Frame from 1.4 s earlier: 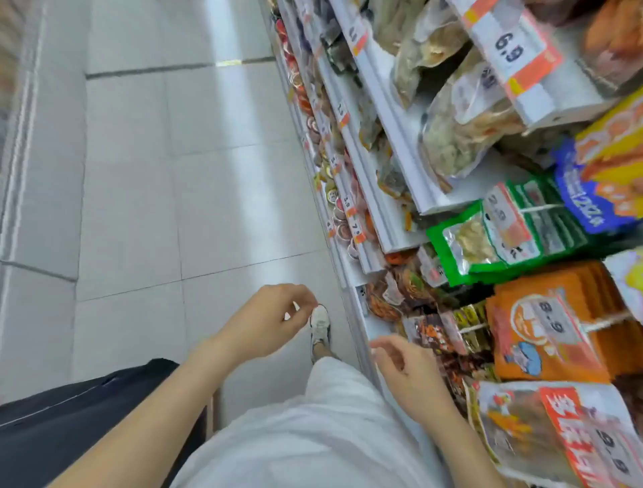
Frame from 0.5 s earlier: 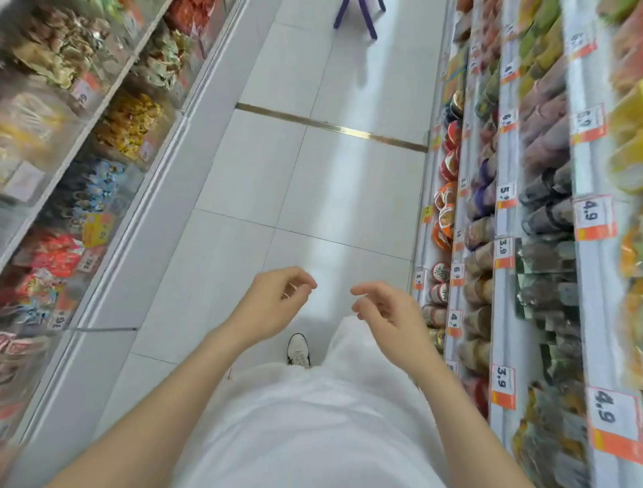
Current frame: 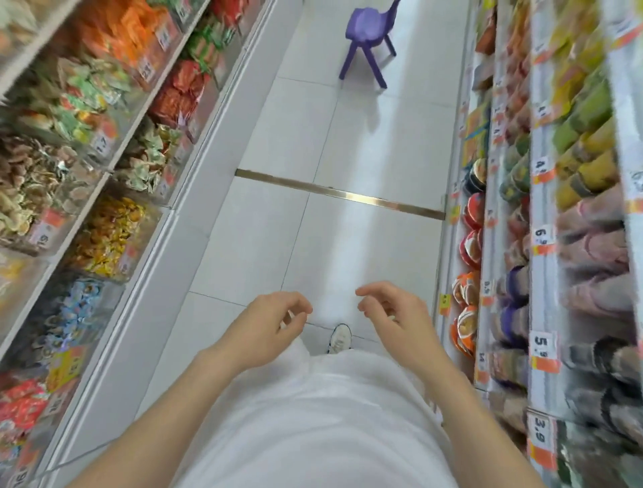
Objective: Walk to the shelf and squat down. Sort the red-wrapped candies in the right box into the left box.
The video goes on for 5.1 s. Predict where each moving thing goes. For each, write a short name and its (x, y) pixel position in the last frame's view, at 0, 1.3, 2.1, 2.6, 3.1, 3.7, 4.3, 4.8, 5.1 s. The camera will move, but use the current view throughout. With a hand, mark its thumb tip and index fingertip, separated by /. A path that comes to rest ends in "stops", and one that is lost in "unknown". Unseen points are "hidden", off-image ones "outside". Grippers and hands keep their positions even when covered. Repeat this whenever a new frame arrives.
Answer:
left hand: (302, 316)/(311, 316) outside outside outside outside outside outside outside outside
right hand: (369, 301)/(356, 297) outside outside outside outside outside outside outside outside

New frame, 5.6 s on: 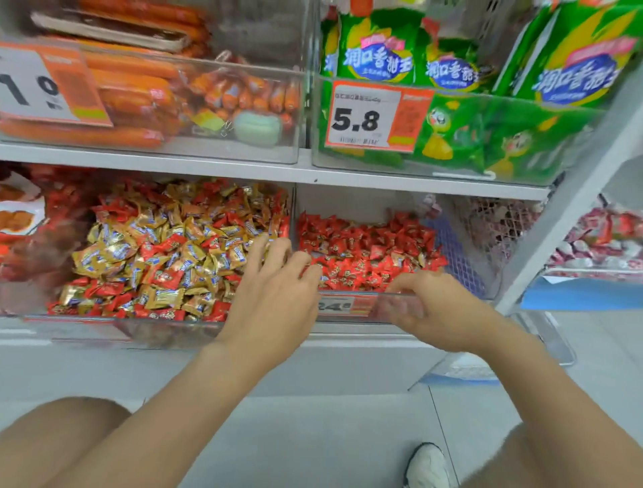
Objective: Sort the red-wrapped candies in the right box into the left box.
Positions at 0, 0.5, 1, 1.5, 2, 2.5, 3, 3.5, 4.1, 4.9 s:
clear bin of red candies: (380, 254) (388, 262) (395, 276) (388, 279) stops
gold-wrapped candy: hidden hidden hidden hidden hidden (322, 267) (388, 286) (377, 349) (374, 351) hidden
left hand: (310, 293)/(306, 287) (299, 311)/(313, 299) (251, 335)/(249, 317) (228, 334)/(232, 334) (298, 288)/(284, 275) (301, 278)/(291, 259) (315, 349)/(298, 348) (323, 357)/(310, 347) (317, 376)/(314, 354) (365, 328)/(356, 333)
right hand: (386, 313)/(384, 302) (407, 308)/(408, 315) (357, 325)/(338, 296) (272, 327)/(285, 303) (352, 260)/(333, 264) (328, 270)/(323, 261) (397, 296)/(393, 280) (386, 358)/(392, 355) (379, 358)/(387, 358) (391, 298)/(376, 286)

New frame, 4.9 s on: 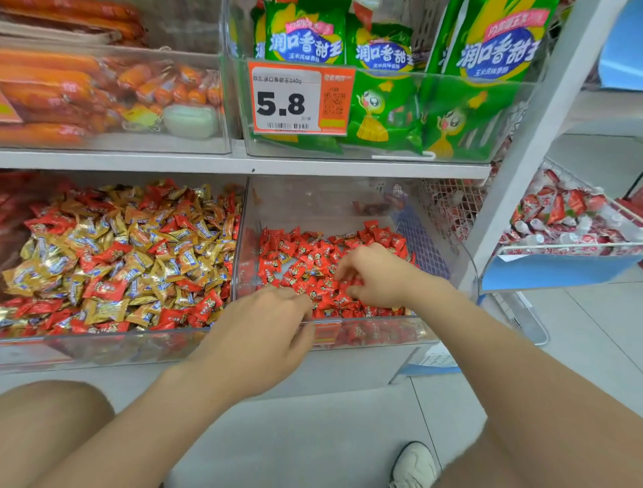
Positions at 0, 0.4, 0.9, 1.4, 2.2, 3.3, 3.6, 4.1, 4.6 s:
single red-wrapped candy: hidden hidden (226, 300) (78, 360) (42, 366) hidden hidden hidden hidden
left hand: (314, 318)/(306, 324) (302, 328)/(309, 318) (211, 309)/(211, 318) (7, 366)/outside outside (81, 346)/(90, 347) (260, 301)/(273, 300) (325, 312)/(315, 270) (330, 315)/(330, 276)
right hand: (352, 288)/(338, 278) (344, 288)/(338, 279) (219, 326)/(226, 280) (87, 362)/(89, 375) (51, 362)/(52, 363) (192, 277)/(169, 269) (336, 257)/(318, 262) (387, 254)/(391, 245) (342, 255)/(341, 245)

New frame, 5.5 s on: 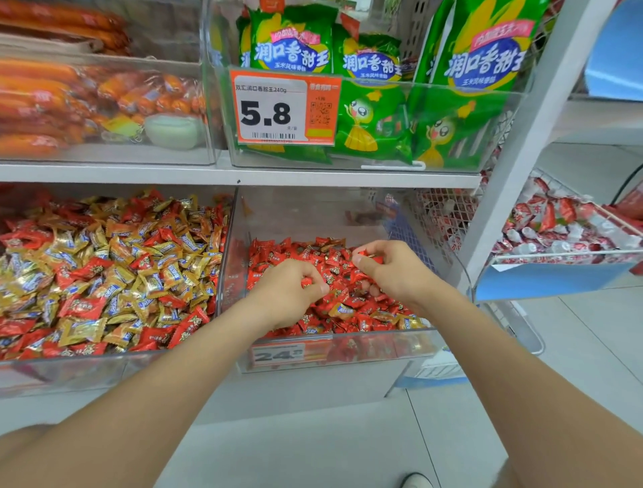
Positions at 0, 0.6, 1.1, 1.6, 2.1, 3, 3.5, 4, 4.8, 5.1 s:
handful of red-wrapped candies: (337, 277) (340, 297) (326, 288) (266, 255) (167, 264) (143, 278) (143, 278) (143, 278) hidden hidden
handful of red-wrapped candies: hidden hidden hidden hidden hidden (329, 305) (324, 291) (333, 300) (337, 291) (347, 294)
left hand: (328, 283)/(322, 291) (335, 317)/(335, 299) (319, 294)/(320, 285) (238, 255)/(238, 233) (144, 279)/(153, 226) (310, 337)/(313, 293) (295, 293)/(311, 288) (334, 333)/(327, 292) (325, 322)/(322, 321) (335, 338)/(336, 320)
right hand: (356, 257)/(354, 258) (347, 307)/(342, 280) (347, 295)/(346, 299) (284, 244)/(280, 255) (171, 247)/(159, 248) (352, 318)/(325, 288) (361, 273)/(336, 269) (341, 325)/(343, 305) (349, 280)/(359, 292) (358, 271)/(365, 290)

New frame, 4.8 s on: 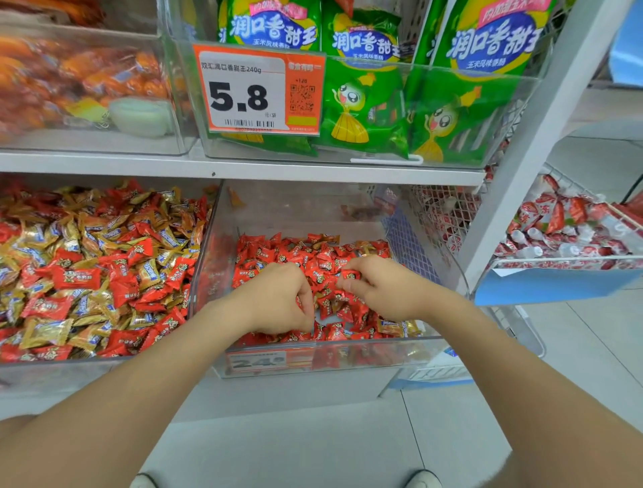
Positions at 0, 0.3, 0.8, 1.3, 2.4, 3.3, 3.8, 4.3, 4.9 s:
handful of red-wrapped candies: (327, 292) (338, 295) (323, 271) (173, 249) (138, 267) (138, 267) (138, 267) hidden hidden
handful of red-wrapped candies: hidden hidden hidden hidden hidden (327, 309) (337, 304) (340, 298) (330, 307)
left hand: (312, 326)/(308, 325) (323, 343)/(324, 323) (320, 281)/(312, 267) (155, 271)/(156, 229) (264, 304)/(282, 284) (304, 320)/(316, 303) (315, 344)/(323, 327) (319, 299)/(334, 303) (297, 333)/(305, 328)
right hand: (339, 282)/(350, 295) (349, 272)/(357, 292) (333, 253)/(326, 256) (169, 213)/(166, 209) (333, 316)/(326, 307) (400, 318)/(346, 330) (360, 308)/(355, 305) (386, 326)/(355, 326) (364, 311)/(341, 321)

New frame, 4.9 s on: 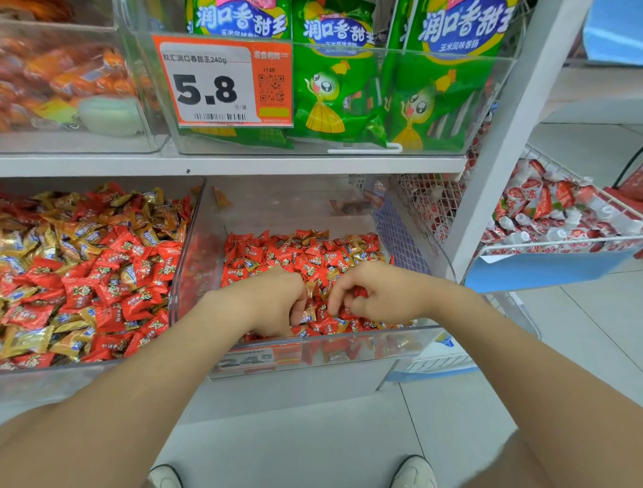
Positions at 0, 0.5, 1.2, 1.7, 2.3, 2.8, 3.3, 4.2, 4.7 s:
handful of red-wrapped candies: (320, 302) (317, 307) (326, 292) (318, 286) (312, 269) (143, 249) (119, 260) stops
left hand: (287, 329)/(294, 324) (296, 334)/(291, 323) (321, 332)/(321, 319) (301, 316)/(294, 297) (307, 270)/(299, 264) (144, 254)/(133, 219) (125, 272)/(121, 214) (270, 330)/(274, 307) (278, 335)/(296, 302)
right hand: (353, 305)/(330, 315) (322, 330)/(321, 315) (331, 276)/(354, 288) (314, 319)/(358, 296) (321, 254)/(326, 266) (143, 239)/(149, 225) (166, 233)/(152, 212) (346, 323)/(332, 302) (350, 282)/(335, 290)

